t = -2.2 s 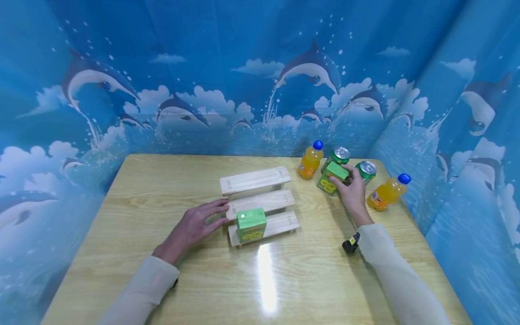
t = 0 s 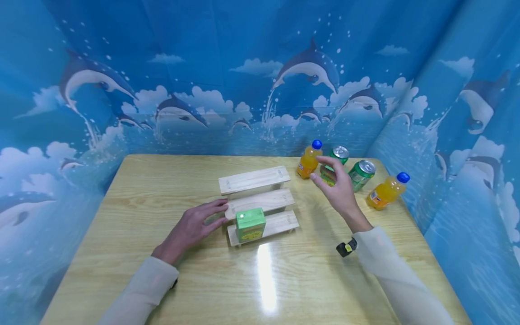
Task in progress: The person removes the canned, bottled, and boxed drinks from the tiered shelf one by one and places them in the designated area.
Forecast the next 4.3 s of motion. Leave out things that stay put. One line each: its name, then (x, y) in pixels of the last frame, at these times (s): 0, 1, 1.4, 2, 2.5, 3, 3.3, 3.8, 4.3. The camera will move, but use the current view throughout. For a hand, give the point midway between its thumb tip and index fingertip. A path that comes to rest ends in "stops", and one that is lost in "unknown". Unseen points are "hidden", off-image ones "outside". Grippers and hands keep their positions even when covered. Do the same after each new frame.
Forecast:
green boxed drink carton: (250, 225) (250, 225) (250, 225) (250, 225) (250, 225) (251, 226) (251, 226) (258, 221) (268, 214)
right hand: (315, 165) (285, 185) (272, 198) (258, 213) (252, 220) (253, 220) (254, 221) (262, 215) (272, 208)

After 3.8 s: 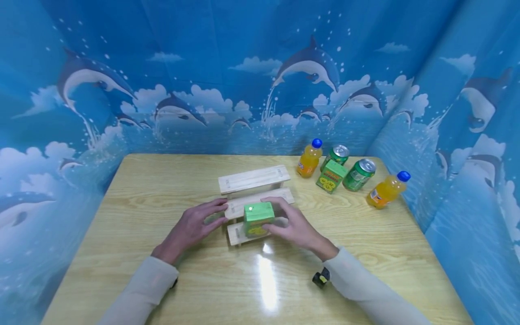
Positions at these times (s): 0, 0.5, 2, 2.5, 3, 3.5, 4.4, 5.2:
green boxed drink carton: (258, 220) (268, 213) (299, 201) (314, 197) (328, 195) (344, 194) (359, 195) (359, 195)
right hand: (262, 215) (272, 208) (306, 196) (323, 193) (337, 191) (352, 191) (367, 191) (367, 189)

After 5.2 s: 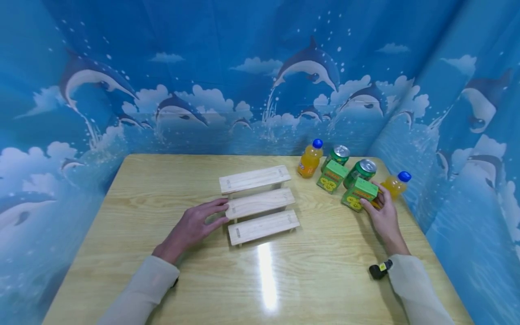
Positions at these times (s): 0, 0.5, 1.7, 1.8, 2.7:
right hand: (368, 190) (366, 189) (370, 184) (371, 183) (358, 167)

